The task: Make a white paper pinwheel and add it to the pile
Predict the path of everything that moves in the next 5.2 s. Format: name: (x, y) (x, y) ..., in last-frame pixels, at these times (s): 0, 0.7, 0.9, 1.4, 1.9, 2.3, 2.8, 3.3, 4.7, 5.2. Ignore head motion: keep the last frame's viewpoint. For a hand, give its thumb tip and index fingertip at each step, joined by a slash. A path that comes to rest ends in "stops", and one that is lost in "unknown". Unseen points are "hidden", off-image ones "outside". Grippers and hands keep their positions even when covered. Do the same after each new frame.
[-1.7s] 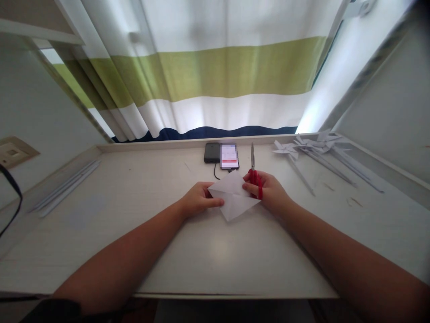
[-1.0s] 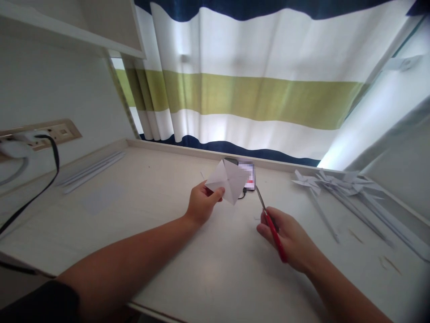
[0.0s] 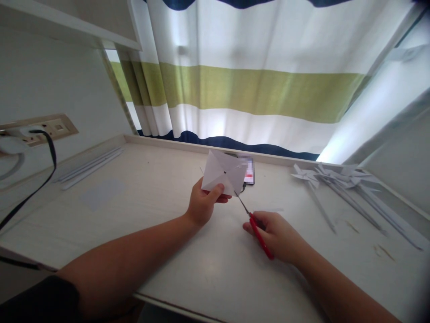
left hand: (223, 184)/(221, 180) (228, 190)/(228, 189) (229, 190)/(230, 191) (233, 192)/(231, 198) (233, 193)/(231, 199) (232, 192)/(230, 197) stops

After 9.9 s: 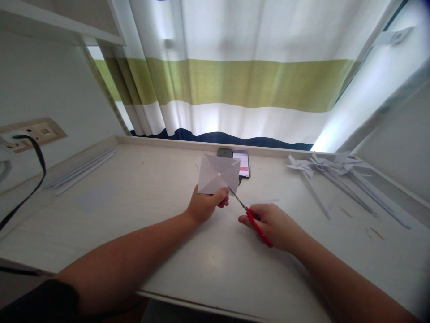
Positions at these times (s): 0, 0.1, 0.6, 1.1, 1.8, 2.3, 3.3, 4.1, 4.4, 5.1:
red-handled scissors: (249, 214) (249, 213) (250, 213) (250, 212) (251, 214) (251, 215) (251, 214) (250, 215) (251, 214) (260, 198)
right hand: (240, 220)/(254, 230) (240, 221)/(254, 230) (240, 220)/(254, 229) (240, 220)/(255, 229) (242, 225)/(256, 228) (240, 223)/(254, 229) (241, 222)/(256, 230) (241, 222)/(255, 230) (241, 222)/(256, 231) (261, 200)/(268, 204)

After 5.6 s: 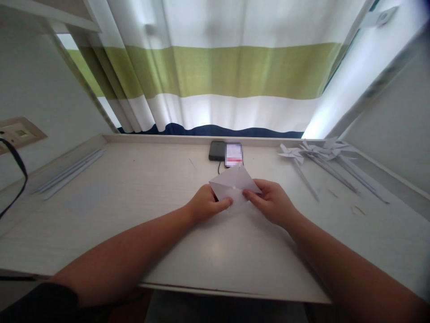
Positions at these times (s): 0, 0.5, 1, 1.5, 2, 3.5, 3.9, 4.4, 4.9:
white creased paper square: (234, 188) (237, 187) (238, 188) (239, 187) (236, 189) (238, 199) (239, 202) stops
left hand: (231, 202)/(233, 194) (233, 201)/(233, 199) (233, 199)/(234, 196) (235, 201)/(236, 198) (225, 181)/(223, 187) (232, 195)/(232, 189) (233, 195)/(229, 194) stops
right hand: (245, 193)/(243, 195) (245, 193)/(242, 191) (246, 197)/(242, 194) (245, 197)/(243, 196) (248, 193)/(248, 194) (248, 192)/(251, 195) (248, 193)/(251, 195) (248, 193)/(250, 195) (248, 195)/(248, 193)

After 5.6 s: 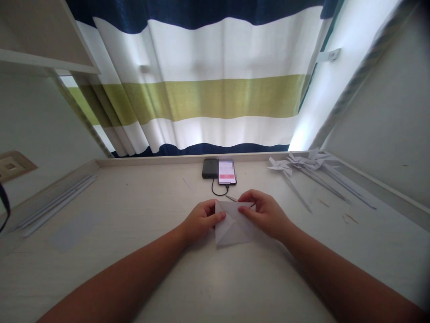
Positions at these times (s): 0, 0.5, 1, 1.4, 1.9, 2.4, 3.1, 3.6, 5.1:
white creased paper square: (234, 222) (229, 202) (216, 190) (208, 183) (197, 179) (191, 177) (191, 178) (195, 179) (198, 183)
red-handled scissors: (234, 199) (234, 199) (250, 207) (245, 205) (248, 198) (236, 214) (240, 221) (239, 226) (239, 224)
left hand: (227, 215)/(229, 212) (227, 212)/(224, 210) (220, 202)/(218, 203) (213, 196)/(212, 196) (205, 189)/(205, 190) (200, 188)/(201, 190) (201, 190)/(201, 189) (203, 191)/(204, 191) (210, 195)/(209, 195)
right hand: (240, 208)/(240, 204) (250, 193)/(251, 199) (254, 210)/(259, 210) (252, 208)/(251, 205) (251, 201)/(248, 200) (234, 230)/(234, 224) (235, 234)/(245, 236) (231, 236)/(243, 241) (233, 236)/(246, 241)

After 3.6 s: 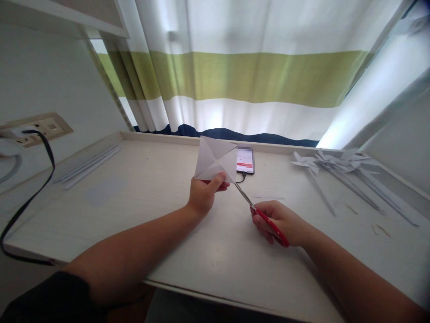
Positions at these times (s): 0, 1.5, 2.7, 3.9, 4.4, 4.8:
white creased paper square: (217, 161) (220, 164) (221, 167) (223, 169) (227, 172) (226, 172)
left hand: (225, 174)/(224, 174) (231, 178)/(229, 179) (232, 182)/(229, 183) (234, 184)/(232, 183) (236, 188)/(234, 188) (236, 188)/(234, 188)

